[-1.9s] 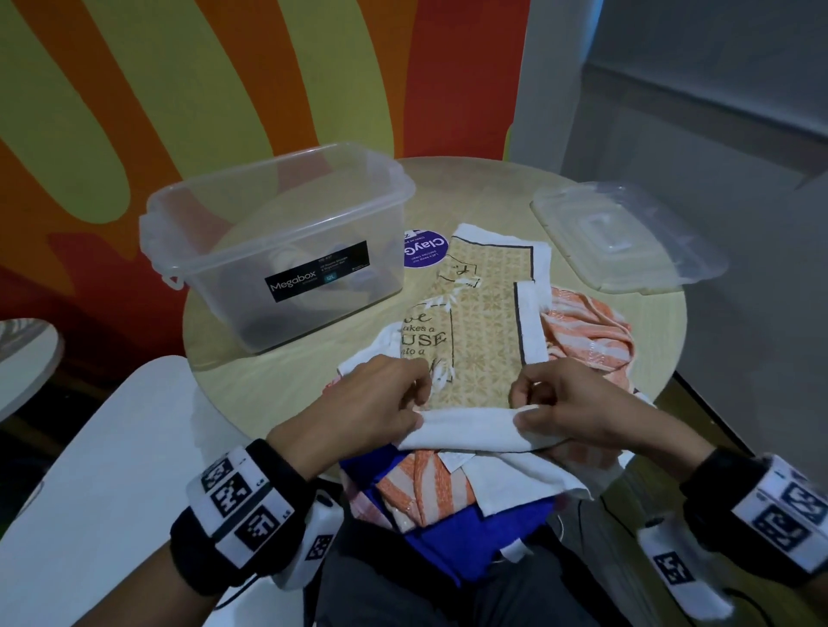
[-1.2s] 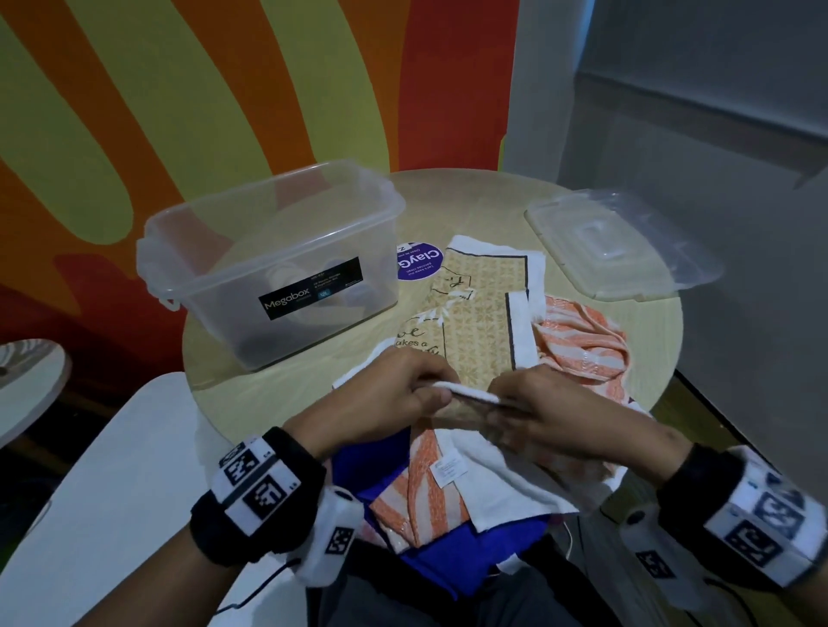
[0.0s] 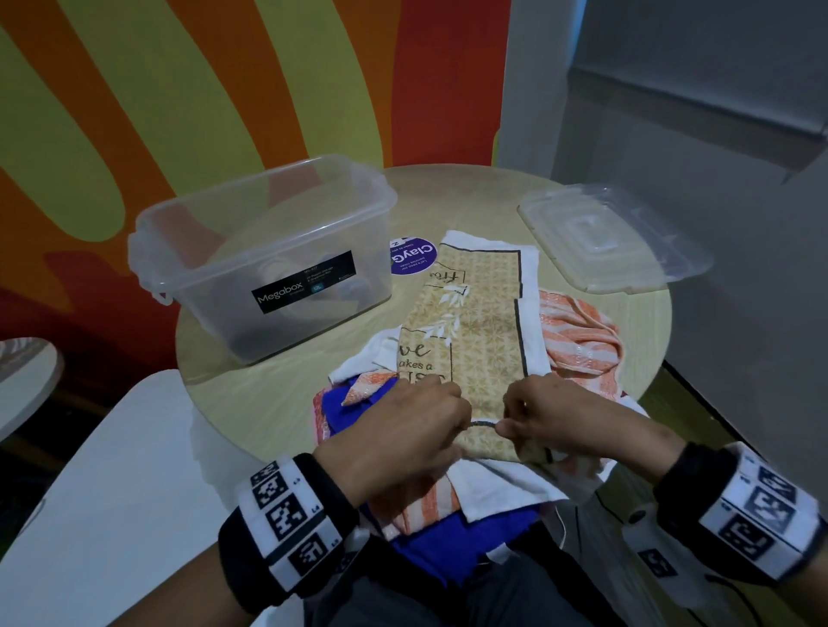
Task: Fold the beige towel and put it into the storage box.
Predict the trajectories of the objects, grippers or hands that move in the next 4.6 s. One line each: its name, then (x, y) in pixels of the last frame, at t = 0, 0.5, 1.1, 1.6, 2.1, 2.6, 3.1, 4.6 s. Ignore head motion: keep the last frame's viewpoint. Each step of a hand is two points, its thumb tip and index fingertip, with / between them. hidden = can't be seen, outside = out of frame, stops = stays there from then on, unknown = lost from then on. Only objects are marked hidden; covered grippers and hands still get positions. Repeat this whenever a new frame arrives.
beige printed towel: (474, 349) (480, 328) (487, 338) (480, 324) (483, 321) (484, 307) (488, 297) (484, 271)
left hand: (464, 450)/(453, 430) (454, 367)/(449, 375) (465, 387)/(442, 374) (471, 370)/(455, 383) (456, 341)/(434, 354) (465, 355)/(458, 355) (459, 312)/(446, 315) (475, 289)/(464, 292)
right hand: (495, 429)/(522, 428) (510, 389)/(534, 381) (502, 400)/(545, 405) (491, 405)/(512, 386) (512, 360)/(533, 364) (502, 351)/(514, 340) (506, 319)/(522, 330) (499, 295)/(505, 274)

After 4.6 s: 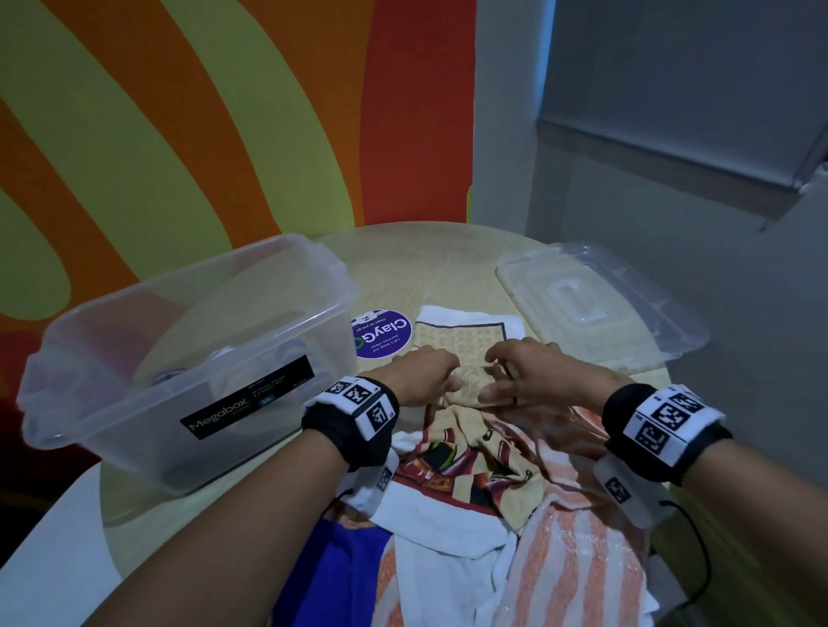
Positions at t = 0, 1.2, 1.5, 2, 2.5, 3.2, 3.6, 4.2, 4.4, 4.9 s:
beige printed towel: (463, 359) (480, 446) (472, 437) (468, 423) (468, 400) (460, 378) (426, 297) (161, 255) (154, 295) (141, 373)
left hand: (454, 380)/(441, 384) (454, 463)/(440, 473) (435, 444)/(429, 444) (452, 425)/(438, 436) (453, 394)/(442, 396) (440, 373)/(432, 388) (425, 288)/(438, 301) (113, 238)/(128, 277) (78, 327)/(62, 344) (86, 374)/(69, 367)
right hand: (481, 390)/(487, 359) (524, 474)/(524, 457) (512, 449)/(513, 447) (486, 455)/(499, 433) (473, 384)/(471, 374) (476, 377)/(491, 377) (432, 310)/(445, 321) (129, 285)/(166, 236) (131, 312)/(156, 289) (148, 386)/(178, 377)

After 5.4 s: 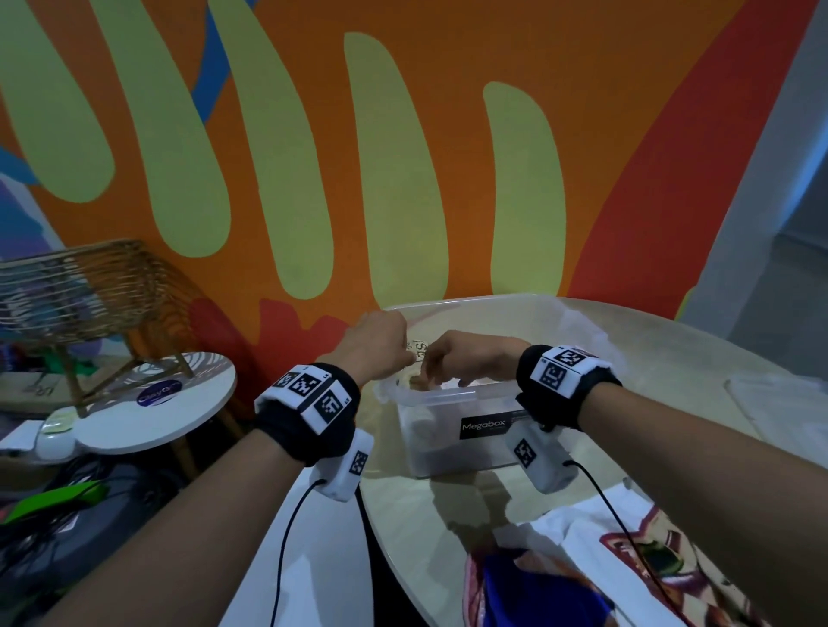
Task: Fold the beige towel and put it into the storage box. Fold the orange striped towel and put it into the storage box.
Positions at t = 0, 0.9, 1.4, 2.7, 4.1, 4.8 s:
pile of assorted towels: (589, 571) outside (677, 581) (618, 533) stops
left hand: (412, 357)/(397, 356) outside/(595, 607) (623, 520)/(631, 493) (789, 280)/(768, 260) outside outside
right hand: (446, 374)/(430, 386) outside/(665, 600) (793, 558)/(772, 545) outside outside outside

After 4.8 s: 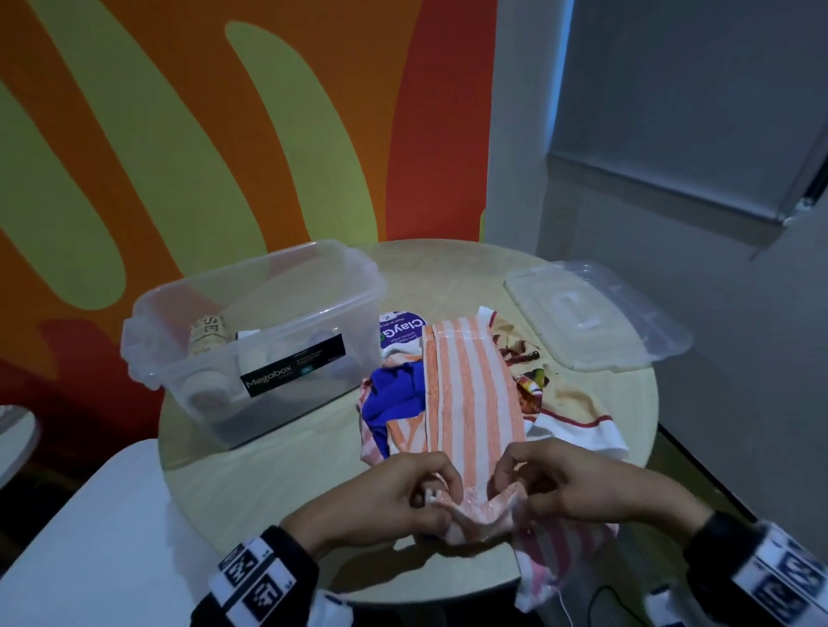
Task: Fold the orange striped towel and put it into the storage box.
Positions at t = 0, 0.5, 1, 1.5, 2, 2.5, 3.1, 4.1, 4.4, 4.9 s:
orange striped towel: (471, 424) (472, 435) (474, 454) (462, 308) (443, 386) (424, 429) (430, 445) (424, 441) (424, 446) (422, 453)
left hand: (451, 516)/(461, 496) (456, 516)/(454, 520) (473, 564)/(485, 562) (422, 347)/(437, 340) (431, 455)/(442, 459) (377, 546)/(392, 541) (404, 525)/(385, 508) (374, 466)/(377, 473) (378, 468)/(379, 471) (394, 454)/(389, 455)
right hand: (519, 511)/(500, 492) (508, 520)/(516, 523) (485, 355)/(503, 379) (473, 248)/(458, 251) (472, 398)/(493, 416) (469, 369)/(480, 382) (440, 323)/(439, 308) (417, 308)/(409, 297) (425, 316)/(410, 317) (413, 359)/(412, 356)

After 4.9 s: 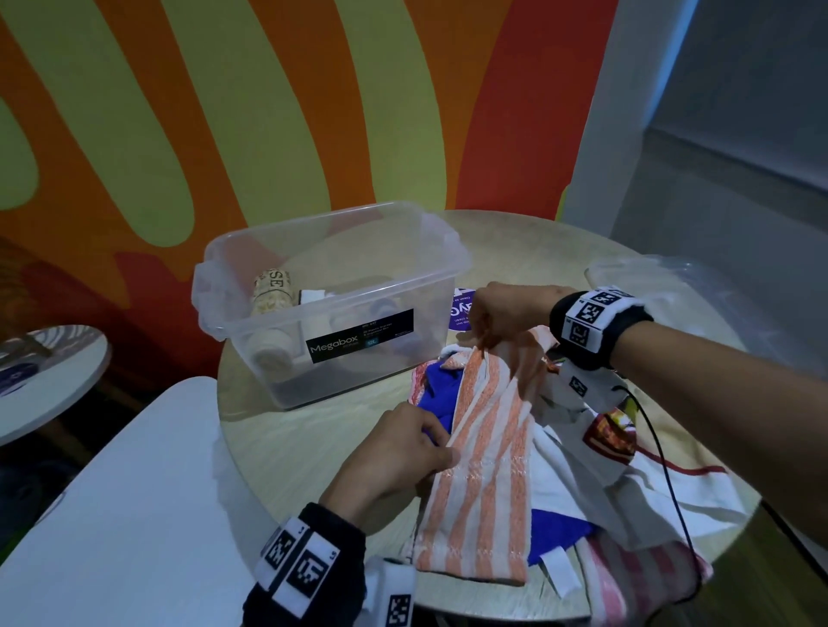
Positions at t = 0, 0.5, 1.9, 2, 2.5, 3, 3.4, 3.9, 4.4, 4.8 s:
orange striped towel: (486, 452) (486, 455) (502, 416) (516, 395) (555, 312) (620, 100) (544, 407) (547, 382) (543, 393) (546, 394)
left hand: (460, 450)/(453, 451) (456, 455)/(454, 458) (473, 526)/(472, 530) (481, 470)/(479, 477) (515, 273)/(519, 280) (593, 127)/(608, 110) (505, 494)/(519, 485) (537, 455)/(535, 447) (528, 454)/(530, 451) (519, 461)/(512, 459)
right hand: (483, 346)/(482, 343) (502, 335)/(476, 346) (517, 526)/(527, 535) (528, 472)/(539, 476) (570, 284)/(589, 295) (648, 120)/(636, 104) (592, 501)/(577, 482) (568, 464)/(562, 466) (561, 483)/(556, 463) (572, 464)/(583, 479)

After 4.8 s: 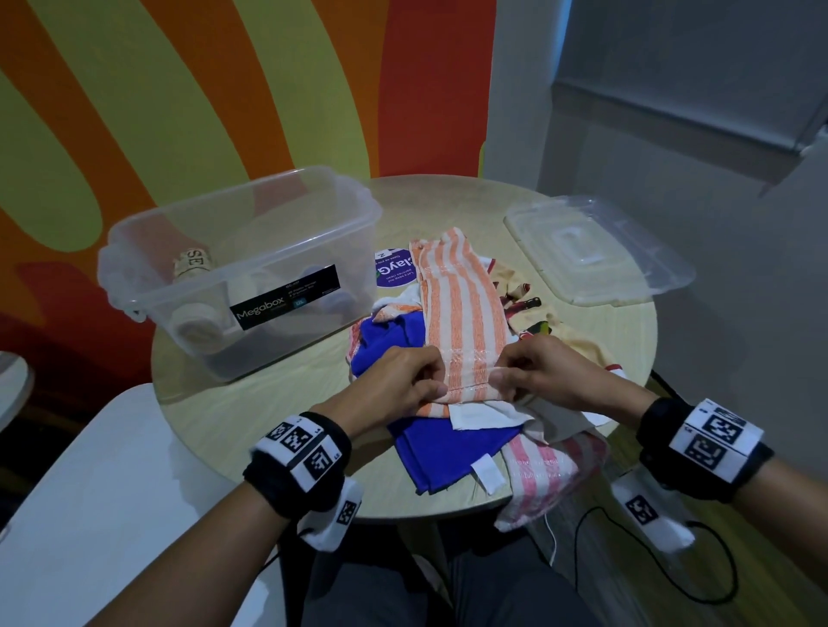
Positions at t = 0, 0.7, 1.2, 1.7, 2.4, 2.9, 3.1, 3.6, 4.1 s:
orange striped towel: (462, 321) (460, 325) (460, 320) (461, 319) (464, 348) (465, 345) (464, 345) (462, 337) (461, 357)
left hand: (446, 383)/(440, 383) (436, 385)/(439, 387) (446, 403)/(436, 396) (441, 386)/(439, 381) (443, 418)/(424, 432) (469, 409)/(452, 394) (458, 431)/(458, 419) (468, 395)/(454, 392) (457, 419)/(451, 428)
right hand: (490, 376)/(501, 388) (490, 393)/(492, 397) (475, 403)/(481, 391) (492, 393)/(496, 394) (498, 419)/(514, 433) (492, 419)/(520, 437) (495, 418)/(523, 422) (491, 411)/(492, 419) (491, 419)/(511, 435)

